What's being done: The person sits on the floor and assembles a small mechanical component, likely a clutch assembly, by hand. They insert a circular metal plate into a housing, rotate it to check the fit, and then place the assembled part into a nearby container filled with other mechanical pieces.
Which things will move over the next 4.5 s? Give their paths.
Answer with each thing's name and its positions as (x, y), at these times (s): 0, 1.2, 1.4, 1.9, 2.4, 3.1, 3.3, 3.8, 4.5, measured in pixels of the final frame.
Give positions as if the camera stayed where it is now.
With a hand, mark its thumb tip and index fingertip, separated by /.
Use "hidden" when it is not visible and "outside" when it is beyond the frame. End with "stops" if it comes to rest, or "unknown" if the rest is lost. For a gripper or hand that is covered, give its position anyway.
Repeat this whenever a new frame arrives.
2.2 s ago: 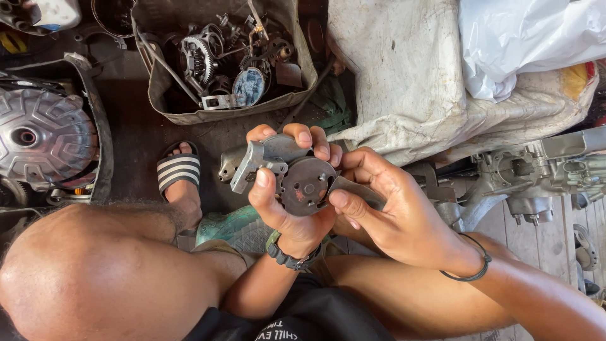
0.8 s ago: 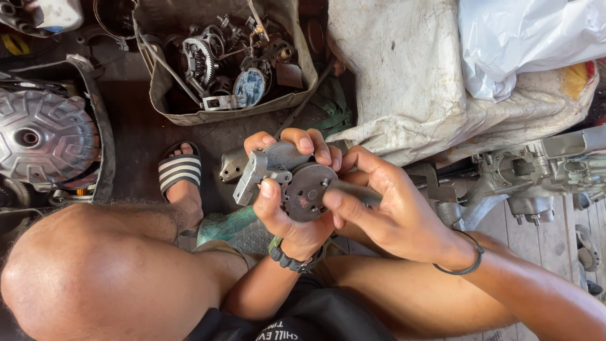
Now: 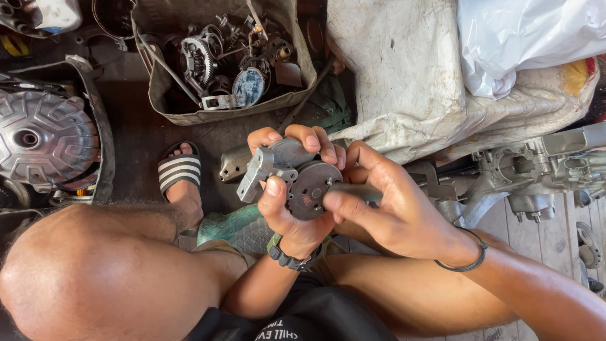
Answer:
grey metal housing with round disc: (298, 180) (315, 172) (312, 170) (293, 166) (309, 170) (349, 149) (340, 133) (341, 140) (331, 146)
folded strip of grey sandpaper: (358, 193) (365, 192) (367, 187) (350, 167) (371, 163) (408, 128) (439, 118) (404, 150) (394, 171)
left hand: (277, 183)/(277, 149) (307, 171)/(309, 137) (296, 159)/(306, 129) (254, 174)/(260, 133) (265, 196)/(281, 131) (330, 142)/(342, 123) (334, 141)/(333, 91) (334, 161)/(325, 116) (323, 169)/(311, 126)
right hand: (330, 197)/(339, 182) (333, 207)/(351, 185) (339, 195)/(346, 182) (344, 174)/(338, 150) (329, 211)/(337, 136) (375, 182)/(362, 104) (416, 120)/(399, 106) (374, 147)/(392, 137) (355, 162)/(371, 190)

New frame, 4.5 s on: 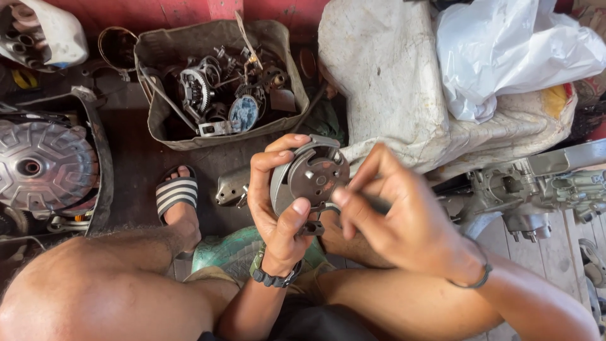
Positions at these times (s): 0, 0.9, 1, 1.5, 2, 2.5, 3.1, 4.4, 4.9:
grey metal housing with round disc: (310, 181) (301, 189) (299, 187) (305, 191) (311, 194) (311, 199) (308, 197) (308, 200) (309, 202)
folded strip of grey sandpaper: (373, 202) (366, 214) (378, 197) (370, 216) (391, 204) (377, 224) (388, 208) (379, 214) (367, 229)
left hand: (302, 203)/(291, 163) (289, 211)/(280, 168) (289, 211)/(278, 168) (293, 215)/(284, 173) (297, 218)/(290, 175) (294, 222)/(292, 176) (293, 222)/(288, 176) (293, 228)/(286, 180) (291, 228)/(289, 181)
right hand: (336, 194)/(352, 220) (330, 201)/(353, 200) (340, 187)/(366, 187) (333, 208)/(358, 207) (349, 194)/(375, 196) (341, 208)/(361, 211) (347, 199)/(367, 201) (340, 207)/(365, 205) (328, 223)/(356, 222)

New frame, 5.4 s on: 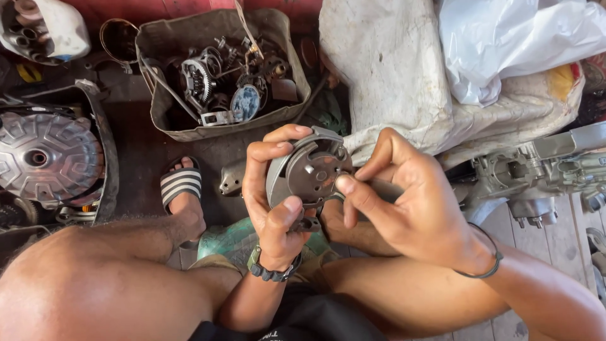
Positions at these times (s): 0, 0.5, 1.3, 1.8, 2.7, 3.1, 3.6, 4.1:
grey metal housing with round disc: (309, 174) (310, 176) (309, 176) (310, 177) (315, 175) stops
folded strip of grey sandpaper: (383, 189) (366, 209) (374, 203) (373, 197) (368, 195) (383, 195) (378, 189) (372, 200)
left hand: (293, 202)/(289, 154) (292, 203)/(290, 156) (293, 202)/(289, 158) (296, 203)/(290, 160) (300, 191)/(313, 155) (303, 189)/(326, 155) stops
right hand: (344, 184)/(368, 183) (329, 205)/(356, 204) (332, 198)/(356, 199) (331, 195)/(356, 196) (330, 197)/(345, 183) (328, 184)/(352, 185) (329, 185)/(369, 178) (325, 194)/(356, 192)

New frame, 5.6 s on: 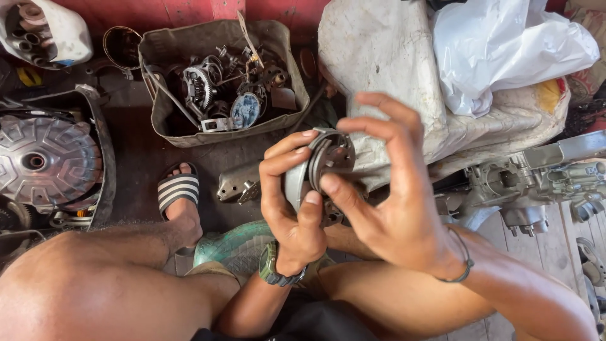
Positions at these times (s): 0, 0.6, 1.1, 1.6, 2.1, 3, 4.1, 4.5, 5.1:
folded strip of grey sandpaper: (355, 183) (363, 190) (356, 194) (359, 195) (361, 192) (363, 200) (365, 197) (363, 198) (368, 199)
left hand: (310, 191)/(308, 157) (309, 196)/(311, 162) (297, 196)/(302, 165) (299, 199)/(306, 164) (300, 196)/(311, 162) (300, 205)/(307, 169) (299, 193)/(317, 157) (293, 193)/(316, 158) (297, 187)/(328, 160)
right hand: (328, 176)/(344, 128) (328, 170)/(339, 123) (321, 188)/(333, 132) (320, 190)/(338, 127) (324, 186)/(337, 124) (322, 188)/(333, 126) (324, 195)/(342, 131) (321, 202)/(343, 126) (325, 207)/(347, 123)

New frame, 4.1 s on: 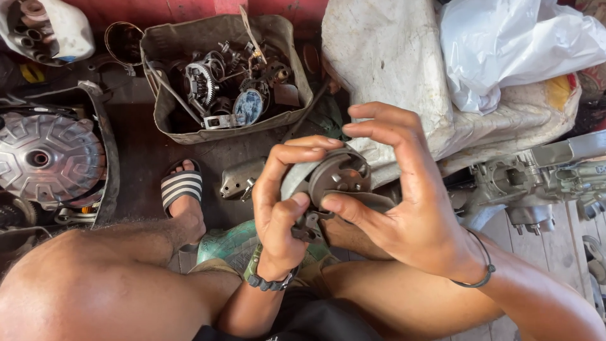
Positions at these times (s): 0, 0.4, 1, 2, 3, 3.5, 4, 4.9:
grey metal housing with round disc: (326, 182) (321, 182) (326, 184) (317, 182) (323, 183) (326, 182) (328, 182) (322, 167)
folded strip of grey sandpaper: (371, 200) (369, 200) (374, 201) (372, 202) (366, 198) (375, 199) (367, 193) (354, 183)
left hand: (303, 196)/(321, 158) (298, 195)/(321, 159) (301, 189)/(333, 161) (289, 199)/(309, 161) (301, 207)/(310, 171) (306, 203)/(318, 166) (310, 207)/(313, 174) (315, 182)/(303, 137)
right hand: (328, 197)/(348, 131) (326, 204)/(348, 126) (329, 208)/(353, 123) (330, 195)/(349, 124) (332, 195)/(345, 124) (330, 192)/(339, 127) (328, 191)/(332, 132) (330, 185)/(331, 120)

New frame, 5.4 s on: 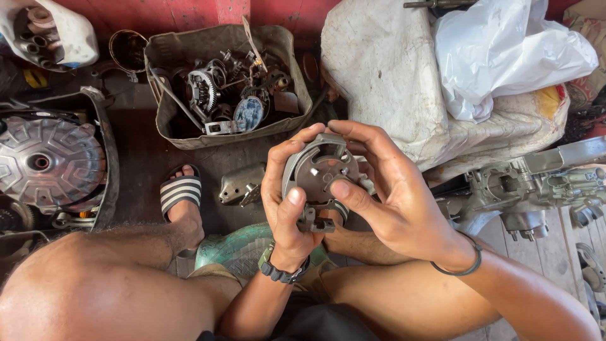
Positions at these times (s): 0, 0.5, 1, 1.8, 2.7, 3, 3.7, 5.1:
grey metal housing with round disc: (320, 175) (322, 177) (325, 178) (331, 177) (328, 180) (331, 178) (336, 176) (343, 180)
folded strip of grey sandpaper: (354, 183) (367, 191) (383, 188) (387, 189) (381, 195) (391, 189) (383, 194) (377, 194)
left hand: (297, 193)/(304, 149) (290, 181)/(307, 151) (295, 177)/(317, 149) (306, 175)/(325, 148) (297, 184)/(315, 154) (304, 177)/(322, 149) (308, 175)/(324, 146) (322, 175)/(340, 150)
right hand: (335, 184)/(333, 126) (346, 189)/(335, 132) (353, 189)/(340, 137) (356, 193)/(347, 142) (351, 197)/(342, 140) (353, 195)/(346, 136) (344, 202)/(355, 108) (339, 198)/(352, 111)

